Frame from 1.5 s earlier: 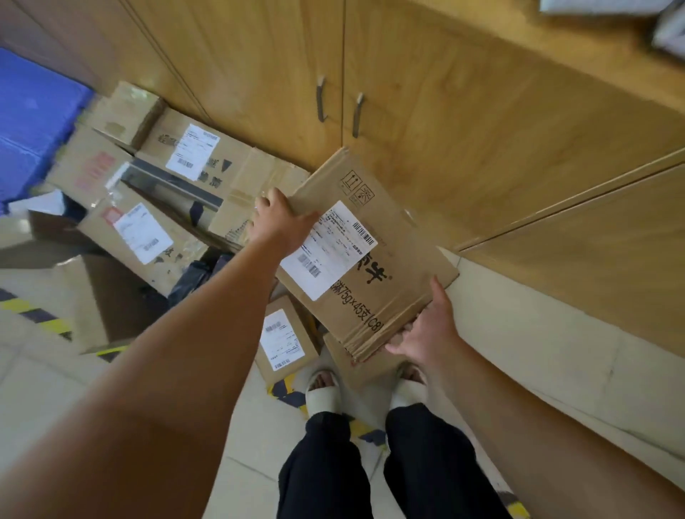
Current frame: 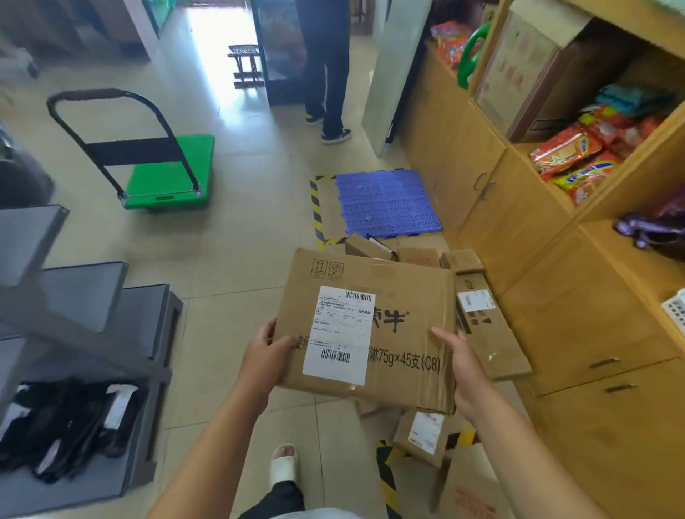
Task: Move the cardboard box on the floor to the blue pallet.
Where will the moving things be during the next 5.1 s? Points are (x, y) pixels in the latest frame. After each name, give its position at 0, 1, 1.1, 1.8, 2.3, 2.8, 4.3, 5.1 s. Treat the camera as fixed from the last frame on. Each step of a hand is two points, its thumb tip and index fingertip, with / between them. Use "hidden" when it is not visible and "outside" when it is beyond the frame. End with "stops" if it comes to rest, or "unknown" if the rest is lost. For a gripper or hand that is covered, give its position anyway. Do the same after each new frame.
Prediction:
wide cardboard box marked 75g×45: (366, 329) (254, 168) (260, 161) (305, 106) (342, 90) (365, 97) (409, 170) (406, 168)
left hand: (295, 339)/(291, 314) (195, 148)/(195, 146) (206, 141)/(204, 140) (267, 58)/(273, 69) (323, 40)/(324, 53) (356, 58)/(357, 66) (394, 147)/(396, 145) (381, 141)/(383, 140)
right hand: (432, 325)/(437, 318) (299, 136)/(294, 153) (303, 132)/(296, 142) (337, 80)/(330, 86) (366, 74)/(364, 86) (380, 77)/(383, 98) (408, 169)/(412, 184) (396, 167)/(402, 176)

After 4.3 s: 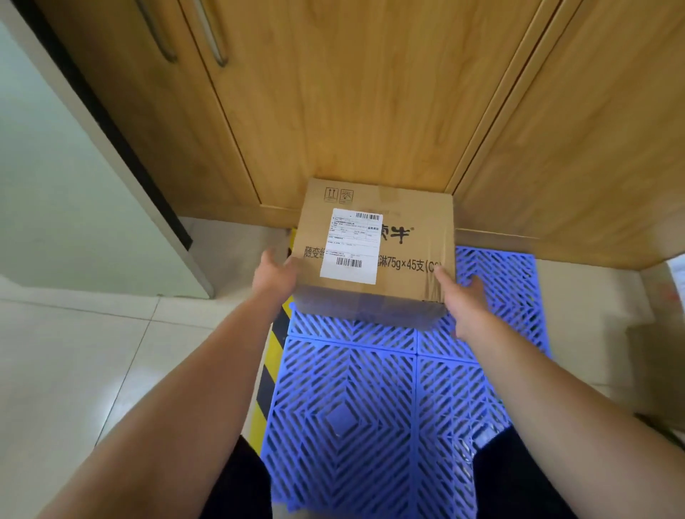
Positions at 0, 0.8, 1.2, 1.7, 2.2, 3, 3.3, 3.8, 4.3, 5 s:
wide cardboard box marked 75g×45: (374, 248) (355, 249) stops
left hand: (296, 258)/(277, 245) (276, 304)/(254, 286) unknown
right hand: (437, 263)/(477, 273) (484, 311)/(503, 304) unknown

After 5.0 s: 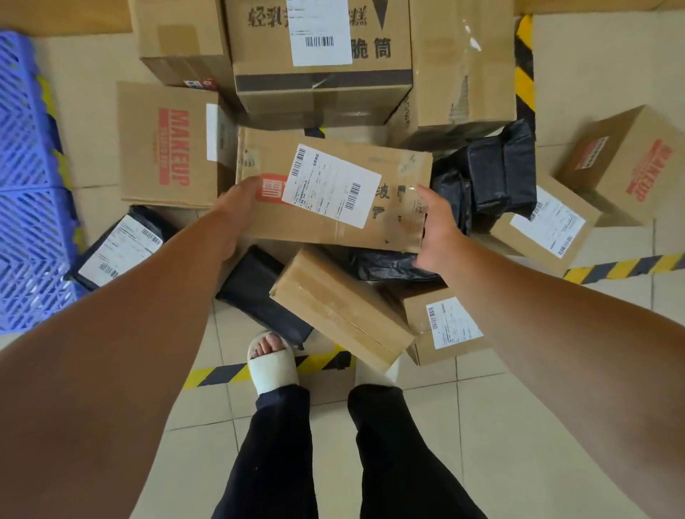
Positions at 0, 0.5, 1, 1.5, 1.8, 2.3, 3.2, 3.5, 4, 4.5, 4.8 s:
long cardboard box with red logo: (333, 190) (347, 199) (486, 358) hidden hidden hidden hidden hidden hidden outside outside
left hand: (265, 175)/(265, 193) (219, 201)/(210, 215) unknown
right hand: (413, 186)/(402, 203) (509, 193)/(490, 213) unknown

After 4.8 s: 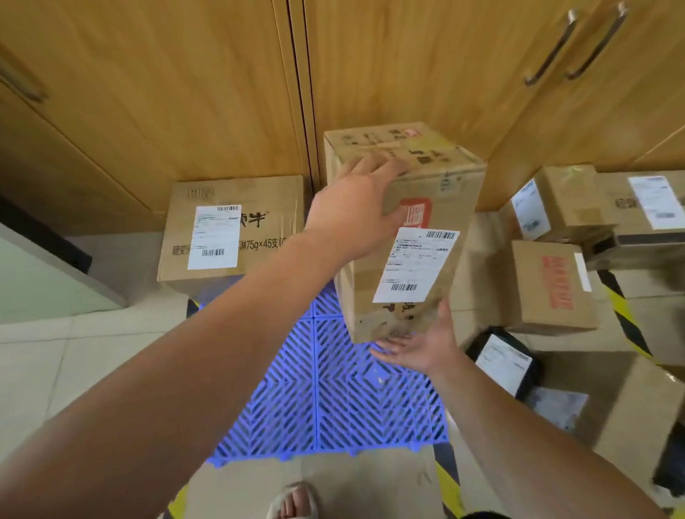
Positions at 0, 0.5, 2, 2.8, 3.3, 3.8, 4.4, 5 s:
long cardboard box with red logo: (400, 227) (376, 228) (329, 210) stops
left hand: (403, 203)/(407, 159) (341, 281)/(364, 252) (306, 287)/(304, 281) unknown
right hand: (441, 292)/(393, 324) (441, 275)/(425, 280) (431, 260)/(424, 273) unknown

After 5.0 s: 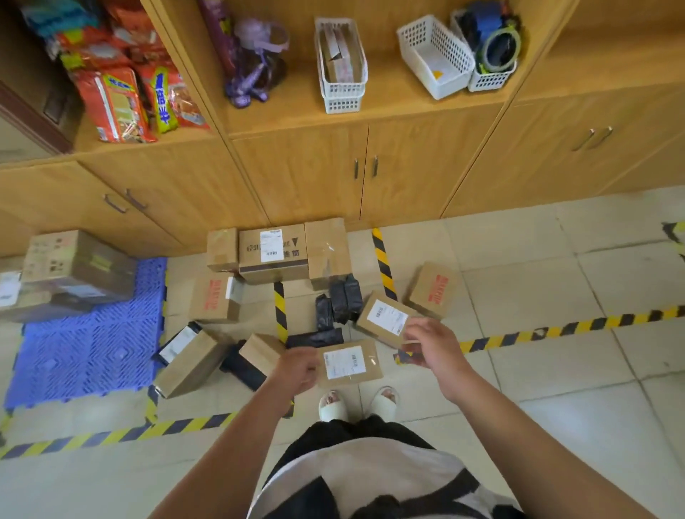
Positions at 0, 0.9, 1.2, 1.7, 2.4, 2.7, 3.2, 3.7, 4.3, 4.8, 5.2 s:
taped cardboard box marked ×40: (327, 250) (327, 250) (327, 250) (335, 252) (310, 272) (248, 305) (183, 445) outside outside outside outside
left hand: (317, 356)/(321, 356) (316, 296)/(305, 296) (318, 276)/(304, 282) (326, 258)/(316, 256) (274, 293)/(258, 258) (178, 352)/(163, 323) outside/(74, 518) outside outside outside outside
right hand: (406, 329)/(402, 325) (361, 284)/(365, 290) (343, 265)/(353, 269) (341, 246)/(346, 249) (325, 261)/(335, 242) (274, 276)/(264, 262) (208, 389)/(185, 381) outside outside outside outside

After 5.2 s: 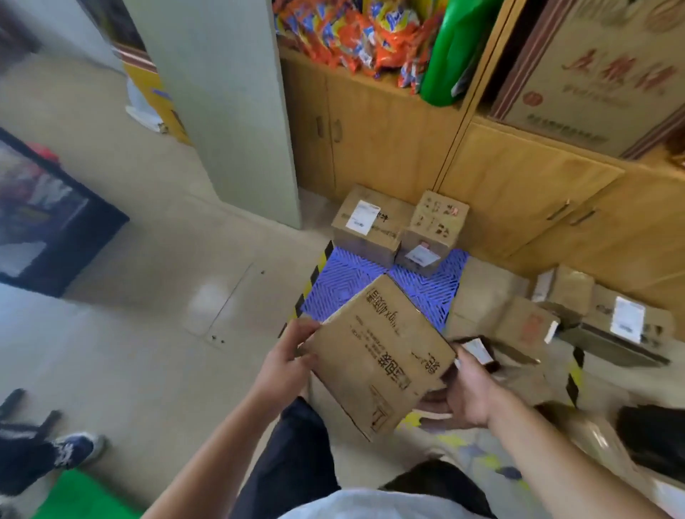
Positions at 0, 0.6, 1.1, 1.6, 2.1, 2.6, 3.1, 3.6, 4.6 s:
taped cardboard box marked ×40: (377, 355) (320, 315) (333, 282) (341, 269) stops
left hand: (310, 365)/(325, 335) (292, 284)/(296, 290) (306, 295)/(309, 284) (310, 284)/(314, 273) (303, 277)/(297, 270) (288, 342)/(295, 333) (374, 407)/(388, 411) (551, 482)/(558, 487) outside
right hand: (439, 341)/(422, 373) (354, 302)/(347, 324) (348, 301)/(348, 297) (348, 295)/(357, 288) (356, 298)/(363, 295) (339, 334)/(338, 330) outside outside outside

